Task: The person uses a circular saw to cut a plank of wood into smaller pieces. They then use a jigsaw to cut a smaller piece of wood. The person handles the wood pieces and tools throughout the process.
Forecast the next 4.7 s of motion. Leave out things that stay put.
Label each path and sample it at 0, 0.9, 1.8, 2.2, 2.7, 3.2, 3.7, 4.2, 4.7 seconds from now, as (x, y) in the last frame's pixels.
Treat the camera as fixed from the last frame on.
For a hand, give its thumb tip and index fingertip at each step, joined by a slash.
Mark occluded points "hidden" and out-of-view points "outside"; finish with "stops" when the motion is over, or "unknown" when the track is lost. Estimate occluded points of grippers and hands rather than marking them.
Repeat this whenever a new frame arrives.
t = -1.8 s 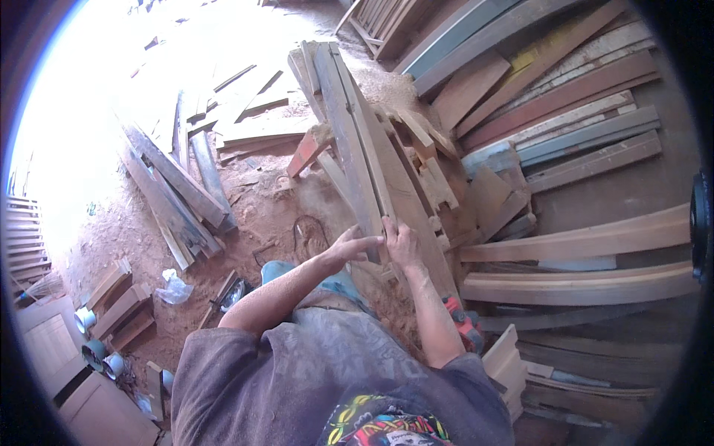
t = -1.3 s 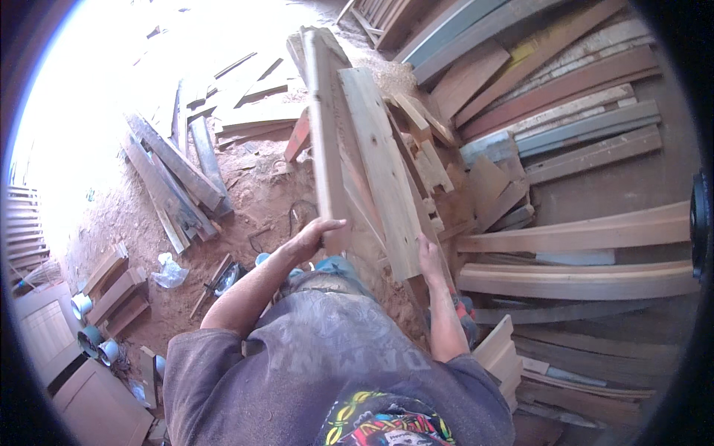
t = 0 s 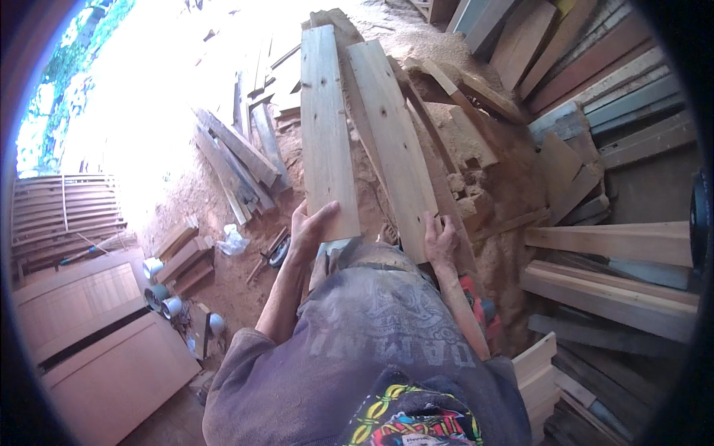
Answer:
pale knotty wooden plank: (394, 145) (417, 148) (410, 149) (431, 154) (420, 145) (380, 163) (379, 153) (370, 84) (376, 83)
pale knotty wooden plank: (327, 134) (299, 133) (309, 120) stops
left hand: (334, 205)/(332, 198) (307, 139)/(313, 144) (325, 132)/(331, 137) (335, 176)/(339, 178) (389, 224)/(392, 220) (384, 246)/(387, 244) (387, 227)/(392, 217) (337, 176)/(362, 115) (314, 158)/(375, 124)
right hand: (427, 214)/(437, 217) (449, 222)/(451, 234) (446, 223)/(450, 239) (421, 220)/(401, 235) (412, 213)/(393, 220) (408, 257)/(413, 249) (478, 294)/(487, 287) (481, 297)/(484, 296) (481, 301)/(481, 302)

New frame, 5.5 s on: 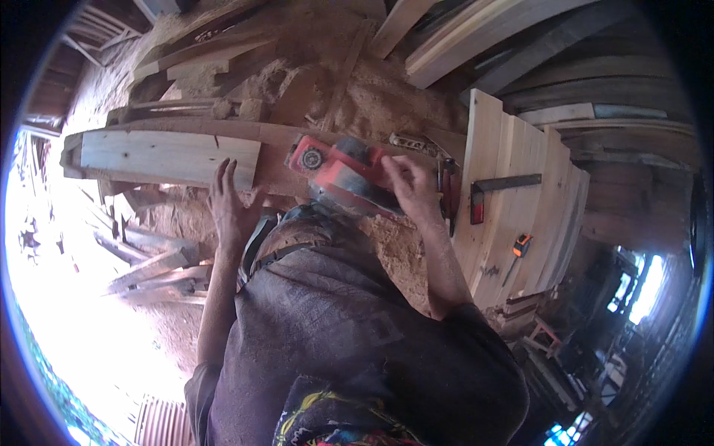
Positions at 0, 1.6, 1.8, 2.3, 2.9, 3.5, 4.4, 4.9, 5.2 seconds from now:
red electric planer: (348, 175) (340, 178) (340, 178) (292, 177) (181, 171) (112, 168) (138, 155) (73, 161) (81, 169)
metal try square: (494, 187) (239, 163) (238, 161) (187, 233) (228, 256) (199, 241) (210, 169) (230, 160) (210, 161)
left hand: (258, 187)/(229, 162) (225, 199)/(225, 190) (224, 199)/(223, 190) (182, 260)/(177, 253) (211, 275)/(208, 273) (176, 257)/(183, 255) (171, 167)/(178, 171) (178, 165)/(183, 175) (172, 163)/(178, 169)
right hand: (387, 161)/(389, 166) (357, 168)/(363, 164) (358, 166)/(362, 175) (316, 166)/(335, 182) (199, 144)/(224, 159) (106, 144)/(127, 149) (155, 139)/(174, 146) (66, 146)/(81, 146) (84, 143)/(106, 144)

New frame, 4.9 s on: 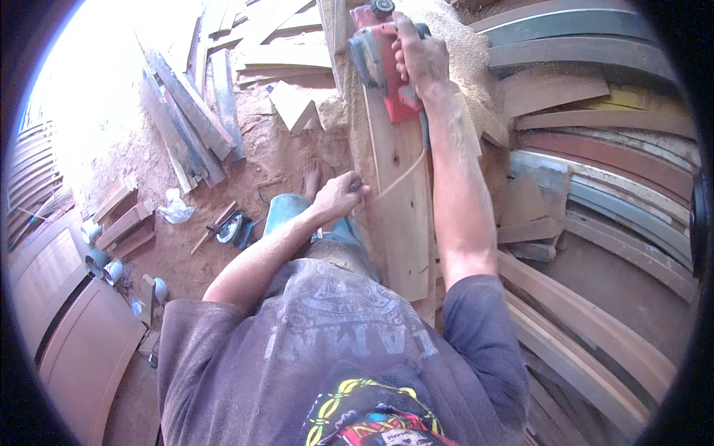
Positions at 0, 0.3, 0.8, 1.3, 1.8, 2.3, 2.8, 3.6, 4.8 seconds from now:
pale knotty wooden plank: (395, 151) (395, 151) (395, 151) (395, 151) (395, 151) (395, 151) (395, 151) (388, 187) (358, 174)
red electric planer: (387, 61) (407, 132) (411, 289) (407, 158) (424, 299) (422, 242) (401, 98) (425, 337) (430, 326)
metal try square: (357, 190) (354, 178) (345, 176) (353, 178) (344, 172) (343, 178) (340, 183) (380, 135) (282, 270)
left hand: (367, 188)/(354, 187) (367, 179)/(357, 178) (362, 167)/(356, 173) (367, 171)/(358, 175) (358, 164)/(351, 167) (356, 172)/(349, 178) (354, 180)/(340, 185) (373, 196)/(419, 179) (319, 253)/(308, 239)
right hand: (400, 23)/(389, 44) (432, 120)/(414, 136) (417, 308)/(411, 306) (424, 133)/(407, 152) (431, 313)/(423, 322) (433, 250)/(425, 266) (413, 70)/(407, 91) (431, 342)/(418, 341) (432, 334)/(424, 335)

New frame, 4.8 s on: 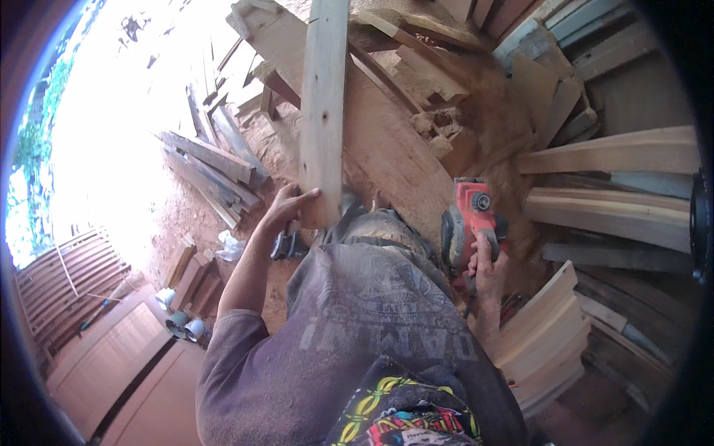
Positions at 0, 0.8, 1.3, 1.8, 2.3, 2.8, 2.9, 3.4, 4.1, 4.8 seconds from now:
pale knotty wooden plank: (324, 111) (316, 116) (295, 125) (276, 130) (350, 98) stops
red electric planer: (474, 226) (471, 232) (471, 234) (470, 232) (473, 234) (474, 236) (473, 235) (474, 235) (415, 180) (344, 89)
metal try square: (292, 223) (301, 226) (272, 229) (246, 224) (358, 189) (358, 159) (397, 174) (405, 178) (272, 211) (278, 192)
left hand: (317, 191)/(311, 190) (329, 170)/(328, 176) (296, 180)/(298, 185) (271, 193)/(271, 192) (367, 182)/(361, 183) (320, 164)/(329, 143) (369, 184)/(374, 168) (383, 187)/(388, 179) (258, 213)/(264, 209) (264, 197)/(270, 194)
right hand: (481, 235)/(476, 245) (484, 232)/(475, 245) (484, 233)/(477, 246) (490, 236)/(480, 249) (486, 231)/(477, 243) (480, 233)/(472, 241) (479, 232)/(471, 241) (480, 236)/(469, 247) (426, 183)/(426, 191) (344, 70)/(349, 91)

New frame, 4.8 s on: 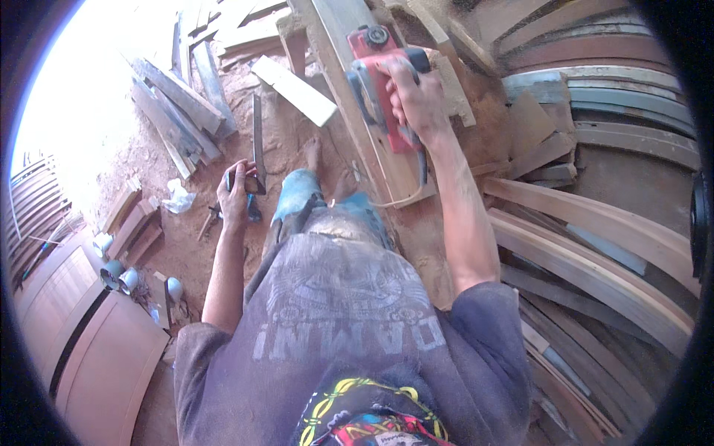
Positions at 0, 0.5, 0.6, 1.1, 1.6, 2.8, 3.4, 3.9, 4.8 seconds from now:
pale knotty wooden plank: (368, 89) (368, 89) (368, 89) (368, 89) (368, 89) (368, 89) (368, 89) (368, 89) (379, 102)
red electric planer: (387, 87) (415, 204) (409, 189) (368, 62) (430, 189) (436, 177) (439, 250) (439, 258) (439, 258)
metal try square: (257, 162) (256, 184) (252, 173) (266, 114) (324, 89) (324, 87) (290, 184) (279, 180) (243, 187)
left hand: (241, 165)/(247, 162) (242, 174)/(248, 175) (237, 164)/(243, 165) (279, 105)/(279, 110) (341, 84)/(323, 84) (342, 83)/(326, 81) (301, 145)/(298, 159) (293, 154)/(289, 163) (261, 158)/(258, 166)
right hand: (394, 66)/(385, 87) (428, 218)/(423, 227) (421, 200)/(417, 212) (381, 38)/(377, 66) (446, 203)/(440, 223) (461, 186)/(439, 199) (447, 256)/(431, 261) (415, 207)/(453, 189) (350, 199)/(349, 193)

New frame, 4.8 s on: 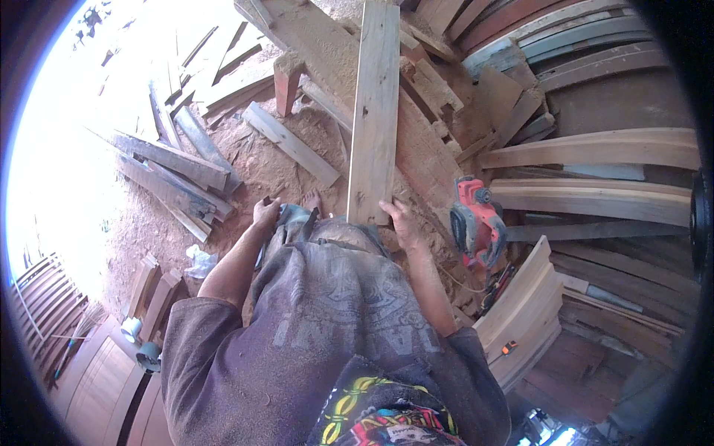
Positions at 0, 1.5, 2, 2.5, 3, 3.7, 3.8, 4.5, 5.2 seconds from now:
pale knotty wooden plank: (376, 111) (402, 157) (383, 157) (484, 219) (510, 314) (513, 306) (514, 307) (511, 312) (511, 312)
metal try square: (270, 229) (269, 228) (265, 233) (282, 204) hidden hidden hidden (398, 240) (460, 274)
left hand: (279, 197)/(278, 205) (275, 207)/(275, 214) (276, 215)/(271, 220) (284, 200)/(284, 197) (323, 196)/(317, 194) (354, 208)/(344, 207) (357, 209)/(347, 207) (417, 240)/(409, 234) (482, 295)/(474, 292)
right hand: (382, 202)/(376, 198) (423, 177)/(392, 165) (375, 190)/(389, 163) (428, 266)/(467, 247) (470, 319)/(489, 327) (478, 318)/(494, 325) (477, 316)/(493, 323) (438, 275)/(452, 274) (429, 282)/(433, 270)

